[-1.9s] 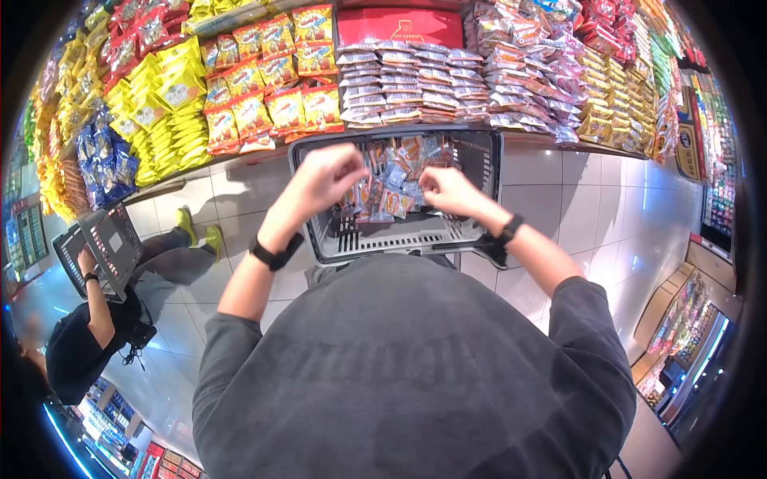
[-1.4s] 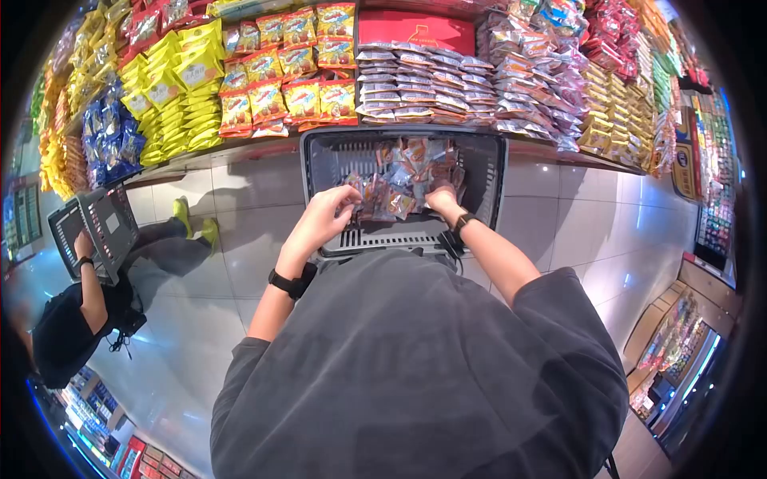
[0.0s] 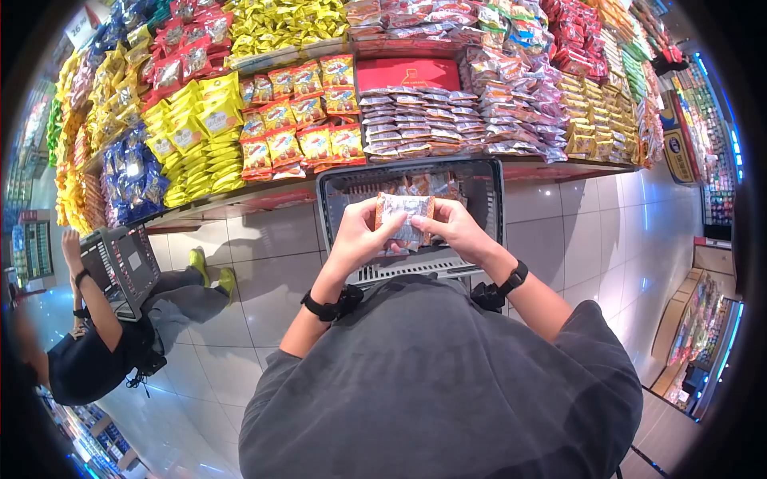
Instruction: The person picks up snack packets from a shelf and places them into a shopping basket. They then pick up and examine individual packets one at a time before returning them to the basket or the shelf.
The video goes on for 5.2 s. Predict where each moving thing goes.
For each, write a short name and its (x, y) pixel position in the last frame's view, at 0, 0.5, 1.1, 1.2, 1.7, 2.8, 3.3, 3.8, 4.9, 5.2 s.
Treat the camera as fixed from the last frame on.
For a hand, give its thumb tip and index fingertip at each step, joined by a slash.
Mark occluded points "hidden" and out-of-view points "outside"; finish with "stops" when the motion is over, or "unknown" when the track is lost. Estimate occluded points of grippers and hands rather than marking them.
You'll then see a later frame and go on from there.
orange and white snack packet: (404, 212) (403, 221) (448, 75) (450, 81) (450, 90) hidden hidden hidden hidden hidden
orange and white snack packet: hidden hidden hidden hidden hidden hidden (446, 226) (430, 212) (428, 225) (426, 206)
orange and white snack packet: hidden hidden hidden hidden hidden hidden (411, 237) (403, 222) hidden hidden
left hand: (403, 213)/(404, 212) (401, 206)/(416, 201) (374, 187)/(396, 192) (371, 186)/(393, 190) (367, 186)/(387, 190) (397, 244)/(408, 219) (406, 244)/(410, 228) (404, 209)/(417, 215) (416, 218)/(415, 230) (408, 201)/(411, 218)
right hand: (415, 221)/(407, 215) (422, 227)/(402, 209) (464, 77)/(460, 74) (464, 82)/(460, 80) (464, 92)/(458, 89) (450, 232)/(446, 225) (453, 225)/(453, 222) (448, 211)/(454, 212) (446, 216)/(448, 211) (440, 206)/(444, 204)

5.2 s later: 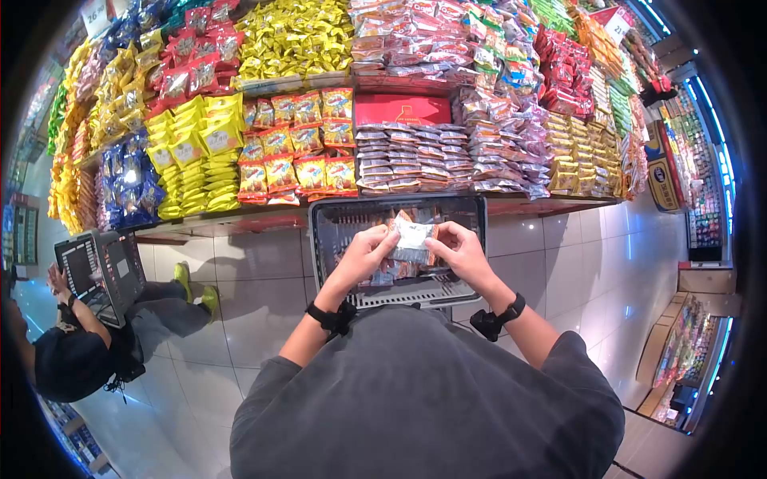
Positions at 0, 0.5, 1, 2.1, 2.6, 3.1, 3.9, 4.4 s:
orange and white snack packet: (413, 239) (424, 256) (410, 239) (390, 217) (372, 103) (374, 119) hidden hidden
orange and white snack packet: hidden (406, 216) hidden hidden (385, 226) (380, 222) (390, 232) (412, 170)
left hand: (398, 235)/(399, 250) (407, 259)/(412, 231) (408, 251)/(414, 236) (388, 235)/(380, 235) (383, 239)/(376, 245) (381, 237)/(375, 241) (384, 241)/(364, 215) (377, 233)/(368, 201)
right hand: (427, 241)/(430, 238) (434, 243)/(432, 243) (439, 220)/(431, 230) (405, 234)/(405, 218) (386, 108)/(380, 99) (381, 126)/(375, 118) (398, 239)/(397, 236) (432, 169)/(426, 166)

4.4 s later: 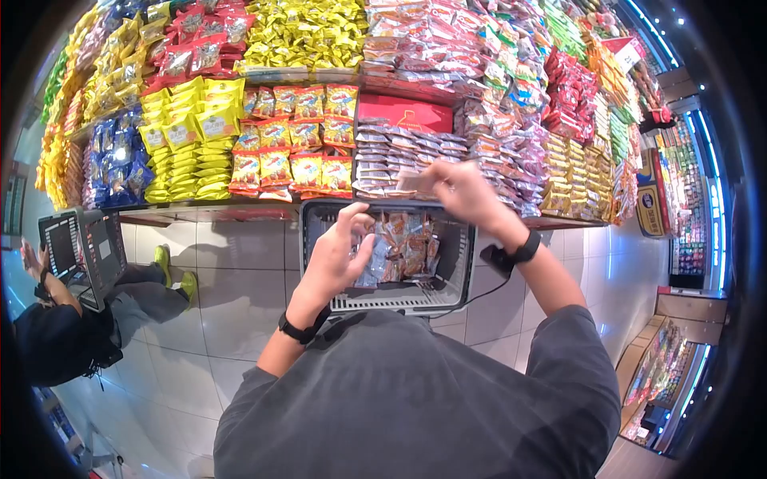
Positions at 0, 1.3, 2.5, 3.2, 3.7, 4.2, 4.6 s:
orange and white snack packet: (415, 181) (402, 119) hidden hidden hidden hidden hidden
orange and white snack packet: hidden hidden (385, 267) (395, 257) (402, 272) (408, 250) (399, 223)
orange and white snack packet: hidden hidden (338, 252) (371, 233) (371, 255) (380, 238) (370, 223)
left hand: (373, 241)/(368, 209) (348, 247)/(352, 238) (340, 269)/(342, 254) (382, 243)/(386, 242) (387, 261)/(388, 264) (387, 244)/(393, 257) (373, 225)/(383, 238)
right hand: (434, 182)/(429, 178) (407, 128)/(396, 111) (382, 268)/(387, 263) (395, 284)/(409, 254) (415, 271)/(424, 270) (420, 240)/(433, 246) (410, 221)/(414, 207)

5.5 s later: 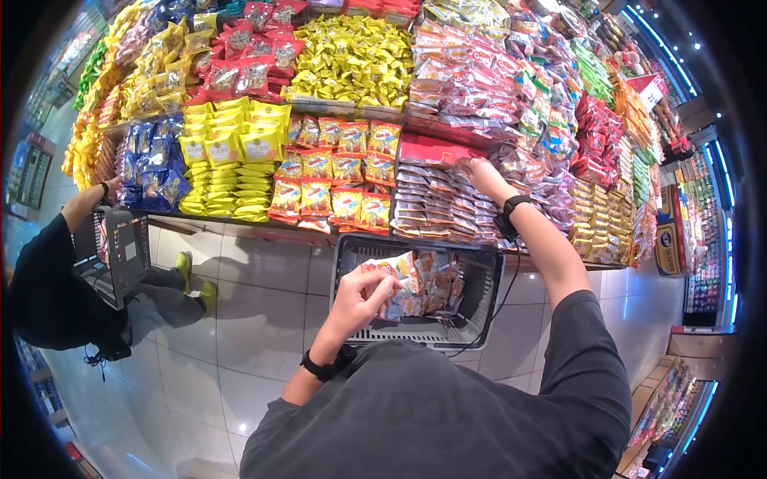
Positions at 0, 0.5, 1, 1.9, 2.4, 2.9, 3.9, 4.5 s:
orange and white snack packet: (393, 269) (387, 268) (401, 274) (435, 288) (417, 293) (497, 166) (488, 168) hidden
left hand: (391, 281)/(399, 287) (383, 282)/(393, 284) (399, 284)/(383, 228) (426, 311)/(433, 278) (408, 302)/(411, 286) (404, 286)/(411, 270) (403, 286)/(410, 271) (380, 294)/(385, 284)
right hand: (463, 171)/(456, 164) (468, 171)/(467, 153) (420, 283)/(415, 269) (437, 299)/(435, 272) (415, 304)/(405, 296) (505, 175)/(509, 169) (492, 180)/(477, 165) (446, 287)/(444, 282)

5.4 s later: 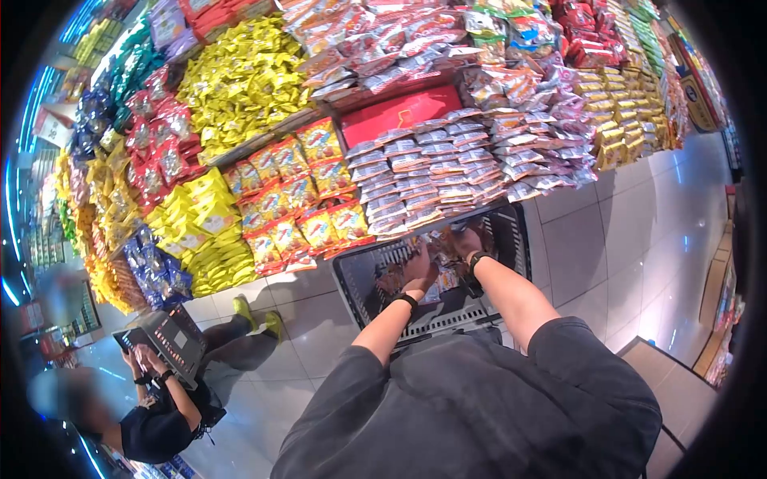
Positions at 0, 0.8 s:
orange and white snack packet: (448, 245) (427, 295)
left hand: (431, 261)/(421, 239) (386, 307)/(396, 298)
right hand: (445, 227)/(458, 224) (425, 312)/(430, 302)

